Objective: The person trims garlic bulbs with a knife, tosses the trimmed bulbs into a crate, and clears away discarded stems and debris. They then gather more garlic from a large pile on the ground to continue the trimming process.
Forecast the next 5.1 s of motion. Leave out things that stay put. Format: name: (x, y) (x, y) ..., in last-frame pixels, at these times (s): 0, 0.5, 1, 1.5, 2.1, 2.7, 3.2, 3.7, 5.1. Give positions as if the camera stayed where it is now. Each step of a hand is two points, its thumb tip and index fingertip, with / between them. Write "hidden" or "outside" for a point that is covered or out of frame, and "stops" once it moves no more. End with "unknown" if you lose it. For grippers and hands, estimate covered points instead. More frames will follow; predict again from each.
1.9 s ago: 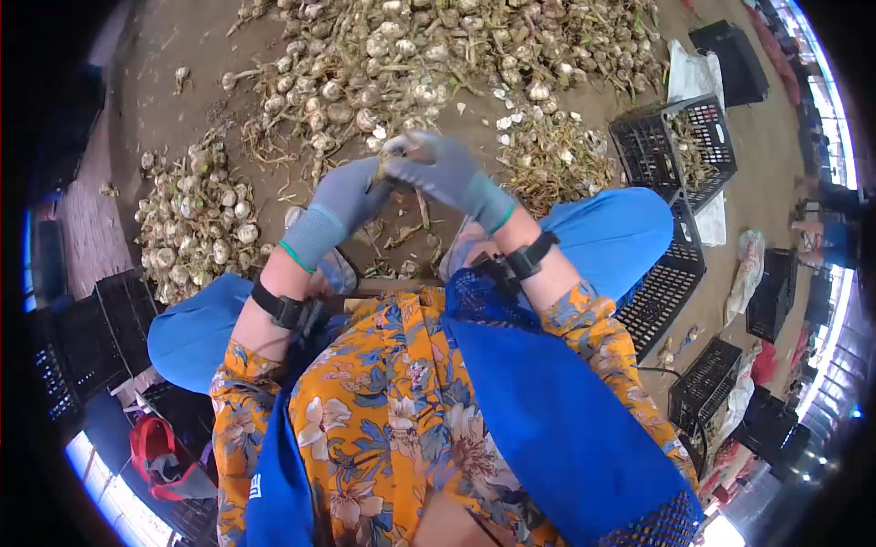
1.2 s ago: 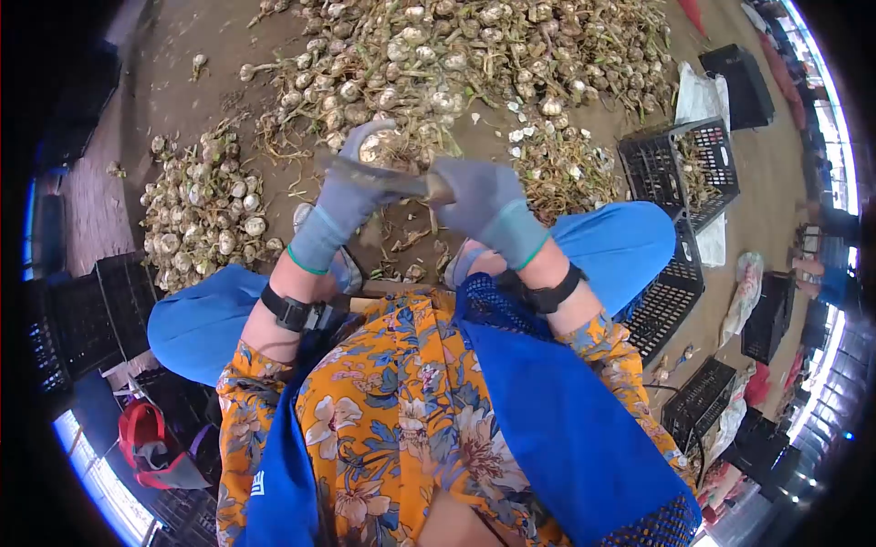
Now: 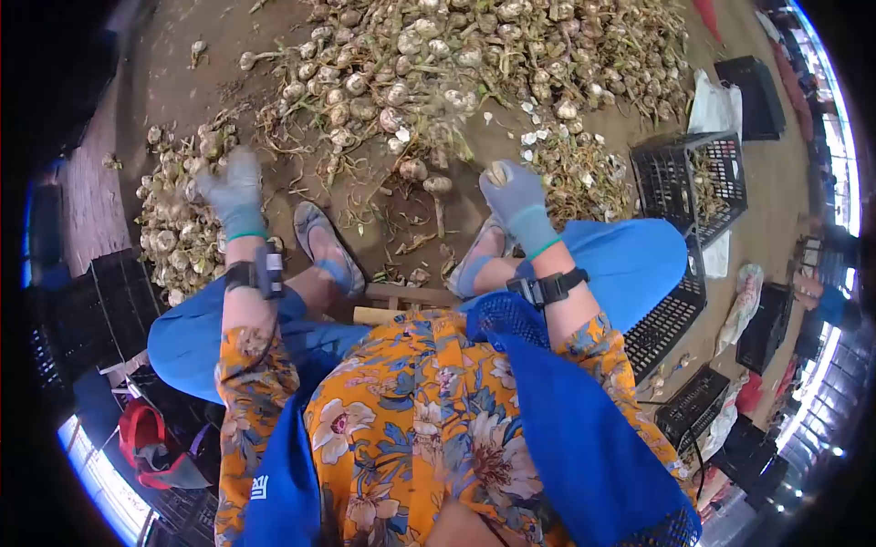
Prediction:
knife with wooden handle: (468, 153) (430, 144) (363, 209) (392, 207) (379, 208) (422, 172) (406, 154) (457, 156) (391, 194)
garlic bulb: (341, 138) (354, 135) (368, 181) (391, 192) hidden hidden hidden hidden hidden
garlic bulb: hidden hidden hidden hidden hidden (318, 118) (372, 168) (398, 190) (391, 173)
left hand: (222, 158)/(239, 148) (363, 145)/(336, 136) (385, 213)/(380, 165) (416, 229)/(404, 194) (389, 224)/(399, 211) (330, 124)/(313, 120) (371, 136)/(383, 140) (414, 199)/(415, 203) (405, 205)/(395, 168)
right hand: (479, 175)/(489, 172) (452, 180)/(464, 173) (423, 221)/(426, 197) (434, 204)/(434, 190) (438, 219)/(439, 206) (463, 190)/(474, 184) (444, 179)/(455, 171) (456, 187)/(466, 184) (442, 199)/(446, 189)

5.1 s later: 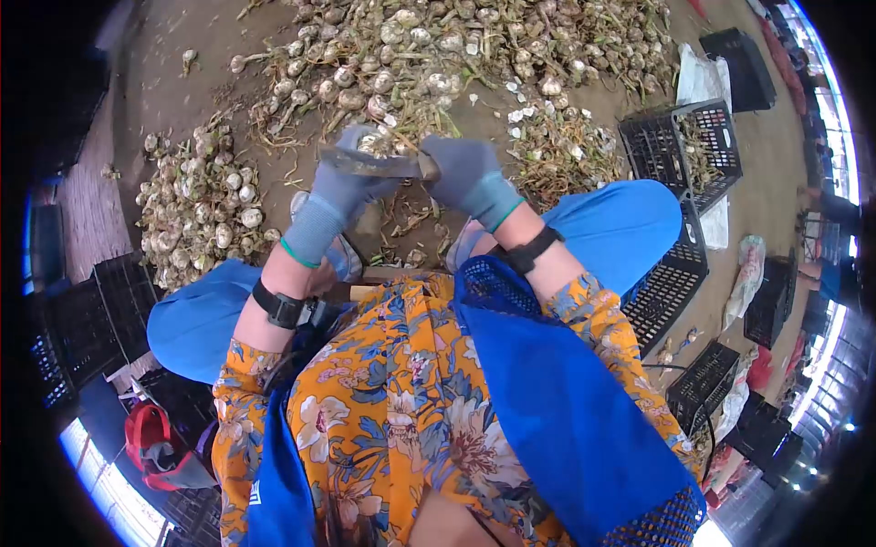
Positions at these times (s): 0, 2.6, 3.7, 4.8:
knife with wooden handle: (378, 165) (400, 125) (428, 91) (445, 106)
garlic bulb: hidden (384, 158) (397, 144) (208, 153)
left hand: (391, 174)/(380, 140) (365, 130)/(382, 126) (423, 167)/(413, 133) (215, 150)/(218, 143)
right hand: (428, 168)/(431, 158) (435, 151)/(446, 143) (429, 150)/(434, 159) (471, 138)/(480, 138)

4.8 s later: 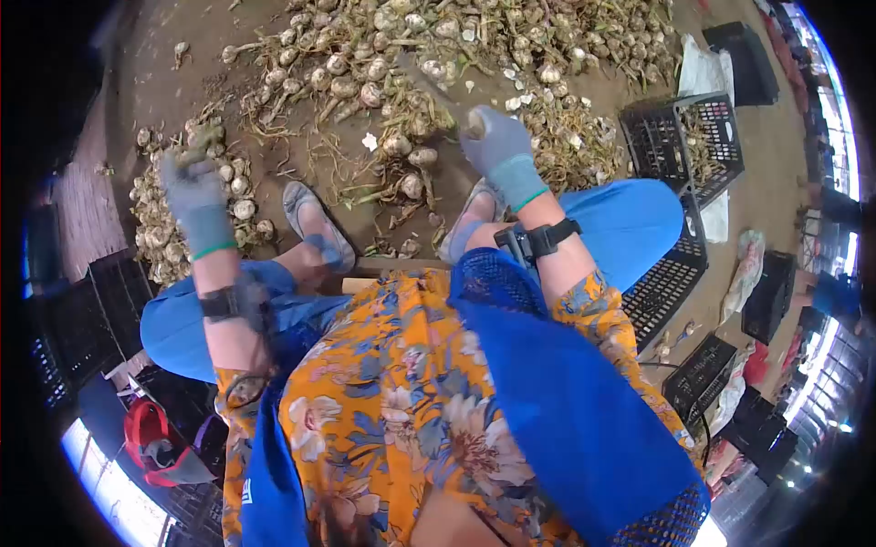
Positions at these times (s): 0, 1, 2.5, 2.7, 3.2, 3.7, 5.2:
knife with wooden handle: (438, 93) (356, 161) (476, 98) (430, 103) (417, 127) (412, 125) (446, 74)
garlic bulb: (411, 186) (350, 136) hidden hidden hidden hidden hidden
garlic bulb: (397, 145) (397, 145) (397, 145) (397, 145) (356, 179) (371, 147) (235, 142)
left hand: (203, 144)/(206, 137) (370, 162)/(364, 122) (239, 200)/(236, 184) (378, 152)/(366, 145) (354, 171)/(362, 169) (378, 173)/(384, 166) (261, 140)/(249, 124)
right hand: (465, 126)/(475, 126) (412, 176)/(412, 152) (512, 134)/(520, 132) (474, 131)/(482, 127) (453, 148)/(461, 144) (445, 155)/(450, 148) (480, 114)/(491, 109)

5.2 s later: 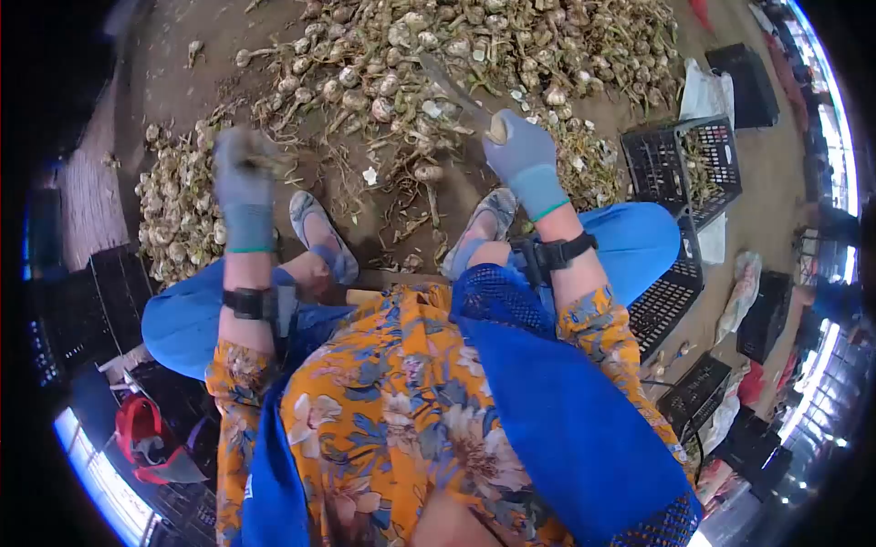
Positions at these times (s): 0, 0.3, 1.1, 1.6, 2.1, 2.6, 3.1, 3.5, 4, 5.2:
knife with wooden handle: (458, 96) (468, 100) (363, 191) (438, 145) (385, 180) (457, 121) (436, 133) (367, 168) (382, 165) (457, 83)
garlic bulb with long stem: (428, 172) (428, 172) (374, 161) (381, 180) hidden hidden hidden hidden hidden hidden
pinkish garlic bulb: (382, 109) (382, 109) (382, 109) (382, 109) (382, 109) (382, 109) (381, 126) (372, 140) (377, 152) (358, 145)
left hand: (275, 148)/(264, 131) (409, 171)/(392, 168) (390, 196)/(384, 143) (411, 211)/(389, 159) (376, 214)/(378, 205) (365, 141)/(364, 117) (392, 143)/(381, 125) (385, 175)/(362, 117) (402, 184)/(375, 135) (392, 167)/(366, 122)
right hand: (489, 136)/(500, 132) (484, 134)/(494, 130) (423, 200)/(425, 179) (457, 171)/(461, 161) (436, 189)/(440, 180) (494, 148)/(504, 145) (473, 162)/(481, 154) (421, 185)/(426, 167) (430, 181)/(431, 162) (477, 111)/(485, 110)

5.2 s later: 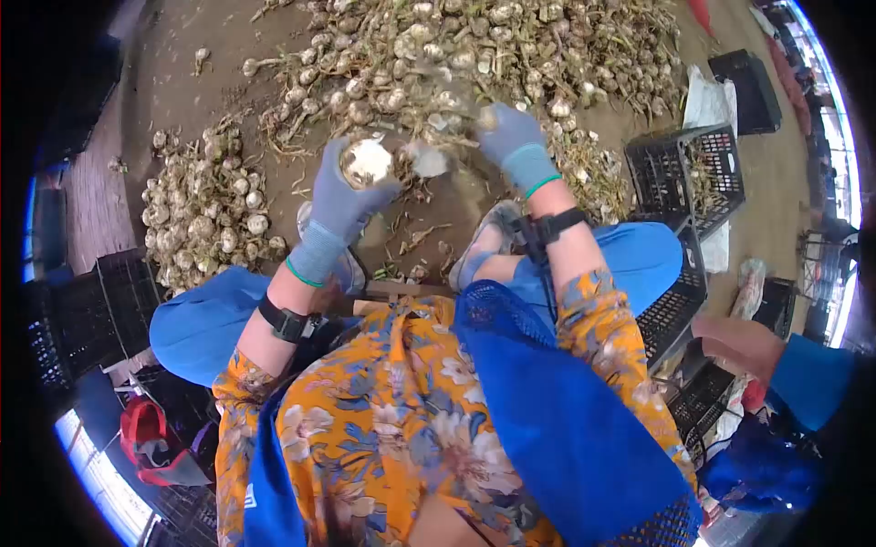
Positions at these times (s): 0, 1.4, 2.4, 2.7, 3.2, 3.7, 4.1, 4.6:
knife with wooden handle: (463, 98) (425, 141) (385, 193) (476, 119) (373, 194) (471, 134) (447, 134) (374, 178)
garlic bulb: hidden (362, 123) (386, 174) (381, 180) (375, 181) hidden hidden hidden
left hand: (399, 184)/(373, 139) (373, 135)/(356, 121) (408, 210)/(393, 162) (412, 214)/(385, 155) (388, 216)/(393, 208) (258, 186)/(260, 166) (390, 115)/(389, 101) (385, 186)/(394, 180)
right hand: (482, 126)/(490, 124) (460, 166)/(472, 158) (434, 199)/(435, 187) (485, 160)/(491, 157) (432, 201)/(436, 191) (506, 162)/(515, 158) (479, 161)/(492, 152) (428, 190)/(429, 173)

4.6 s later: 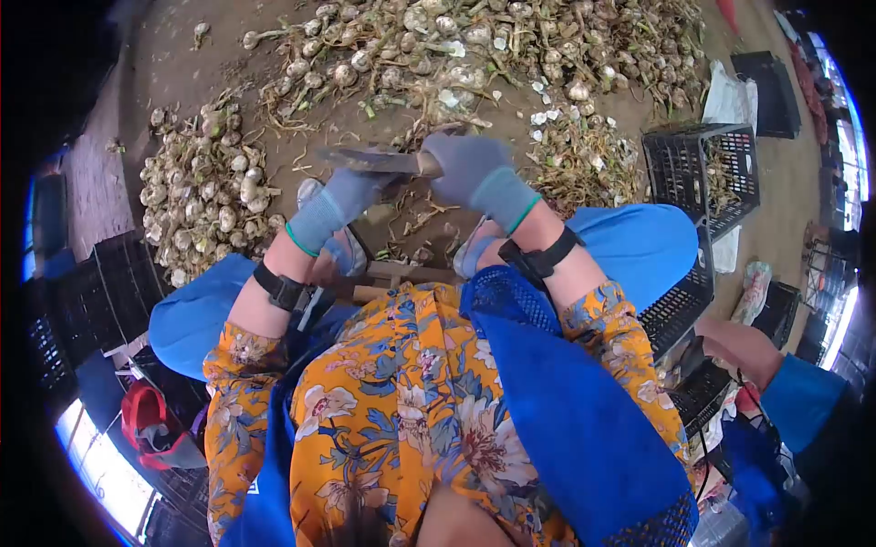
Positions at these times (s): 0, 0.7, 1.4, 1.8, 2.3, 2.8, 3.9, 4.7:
knife with wooden handle: (378, 161) (380, 177) (417, 144) (482, 72) (399, 160) (389, 172) (491, 103) (457, 105)
garlic bulb: (378, 150) (394, 171) (410, 162) (392, 157) (382, 148) (384, 160) (210, 133) hidden
left hand: (389, 170)/(399, 162) (388, 194)/(408, 182) (414, 206)/(407, 173) (408, 202)/(405, 145) (408, 189)/(401, 137) (403, 199)/(397, 160) (253, 125)/(256, 119) (396, 98)/(398, 93)
right hand: (436, 175)/(438, 156) (437, 194)/(434, 172) (404, 172)/(409, 156) (443, 153)/(426, 147) (436, 175)/(441, 160) (444, 184)/(443, 166) (504, 130)/(513, 127) (483, 138)/(493, 133)

